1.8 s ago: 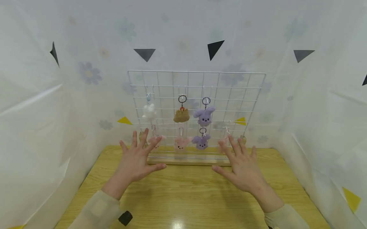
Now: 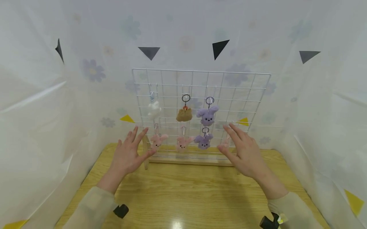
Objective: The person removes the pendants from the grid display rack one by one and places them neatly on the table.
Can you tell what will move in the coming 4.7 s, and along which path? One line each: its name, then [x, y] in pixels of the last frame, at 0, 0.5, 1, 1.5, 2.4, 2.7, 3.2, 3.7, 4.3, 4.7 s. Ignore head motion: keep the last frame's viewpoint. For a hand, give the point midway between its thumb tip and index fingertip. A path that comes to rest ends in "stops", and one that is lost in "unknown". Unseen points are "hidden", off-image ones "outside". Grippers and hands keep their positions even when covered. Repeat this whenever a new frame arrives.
left hand: [152, 139] [149, 134] stops
right hand: [223, 136] [224, 131] [224, 125] [224, 122] [223, 114] [224, 112] [220, 109] [216, 105] [214, 102] [214, 102]

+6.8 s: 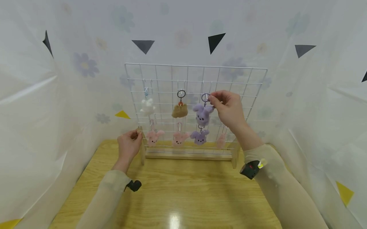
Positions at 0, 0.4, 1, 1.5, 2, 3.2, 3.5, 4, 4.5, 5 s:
purple plush bunny keychain: [203, 114] [206, 117] [208, 126] [213, 136] [217, 149] [220, 172] [220, 177] [221, 181] [223, 186] [222, 188]
right hand: [211, 98] [213, 100] [218, 108] [223, 120] [227, 133] [229, 159] [228, 164] [229, 171] [231, 175] [229, 179]

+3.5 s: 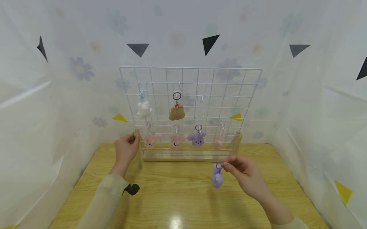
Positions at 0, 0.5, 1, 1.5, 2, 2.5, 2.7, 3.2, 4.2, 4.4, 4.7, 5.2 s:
purple plush bunny keychain: [217, 178] [219, 184] [221, 188] [220, 190] [220, 189] [216, 185] [220, 185] [217, 182] [215, 182] stops
right hand: [225, 166] [227, 172] [228, 177] [227, 180] [226, 179] [226, 176] [225, 174] [224, 171] [218, 169] stops

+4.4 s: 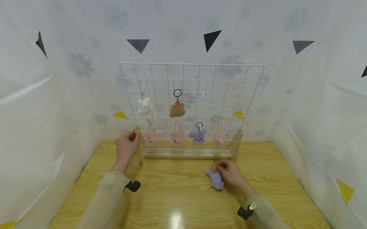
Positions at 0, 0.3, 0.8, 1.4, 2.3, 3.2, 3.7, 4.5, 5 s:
right hand: [218, 167] [216, 167] [217, 166] [210, 160] [196, 137] [190, 114] [186, 104] [181, 97] [180, 95]

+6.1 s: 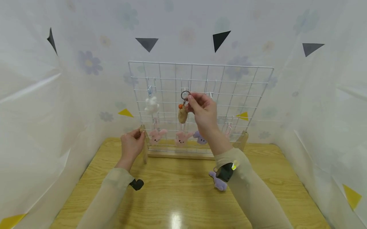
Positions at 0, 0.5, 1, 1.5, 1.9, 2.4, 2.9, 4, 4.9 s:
brown plush keychain: [183, 114] [185, 120] [188, 129] [192, 141] [192, 153] [194, 162] [199, 168] [200, 184] [200, 184]
right hand: [190, 97] [192, 103] [195, 112] [197, 126] [198, 137] [199, 148] [204, 156] [206, 175] [206, 174]

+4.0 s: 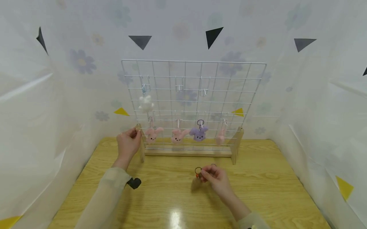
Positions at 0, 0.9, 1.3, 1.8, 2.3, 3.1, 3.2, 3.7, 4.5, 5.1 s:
right hand: [202, 172] [203, 171] [200, 167] [198, 165] [198, 164] [197, 157] [196, 157] [191, 153] [181, 125] [174, 113]

